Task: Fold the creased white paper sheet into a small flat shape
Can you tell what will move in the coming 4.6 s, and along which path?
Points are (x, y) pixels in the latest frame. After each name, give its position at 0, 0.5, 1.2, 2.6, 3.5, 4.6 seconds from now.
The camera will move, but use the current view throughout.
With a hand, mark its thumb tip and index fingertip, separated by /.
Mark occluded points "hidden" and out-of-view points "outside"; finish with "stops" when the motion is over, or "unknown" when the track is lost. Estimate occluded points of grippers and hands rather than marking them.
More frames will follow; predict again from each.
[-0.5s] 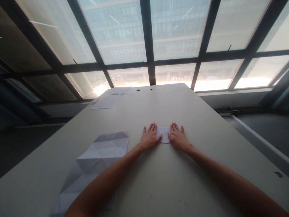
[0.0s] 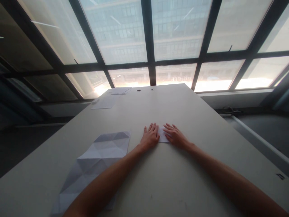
small folded white paper sheet: (162, 135) (164, 137) (161, 136) (167, 131) (167, 134) (163, 137)
left hand: (158, 134)/(158, 126) (162, 137)/(164, 127) (160, 129)/(163, 129) (162, 130)/(162, 132) (165, 138)/(165, 128) (162, 134)/(163, 130)
right hand: (167, 135)/(162, 129) (163, 142)/(160, 129) (163, 140)/(160, 133) (177, 128)/(176, 121) (172, 130)/(174, 123) (166, 134)/(166, 138)

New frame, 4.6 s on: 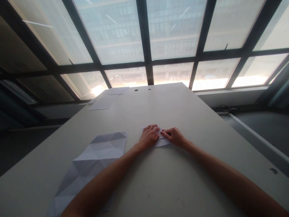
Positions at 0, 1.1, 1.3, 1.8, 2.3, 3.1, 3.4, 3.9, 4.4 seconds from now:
right hand: (163, 133)/(163, 137) (164, 133)/(160, 125) (167, 133)/(162, 126) (166, 132)/(163, 127) (167, 131)/(163, 128) (166, 132)/(163, 128) (168, 131)/(163, 128) (163, 136)/(156, 132) (162, 135)/(159, 127)

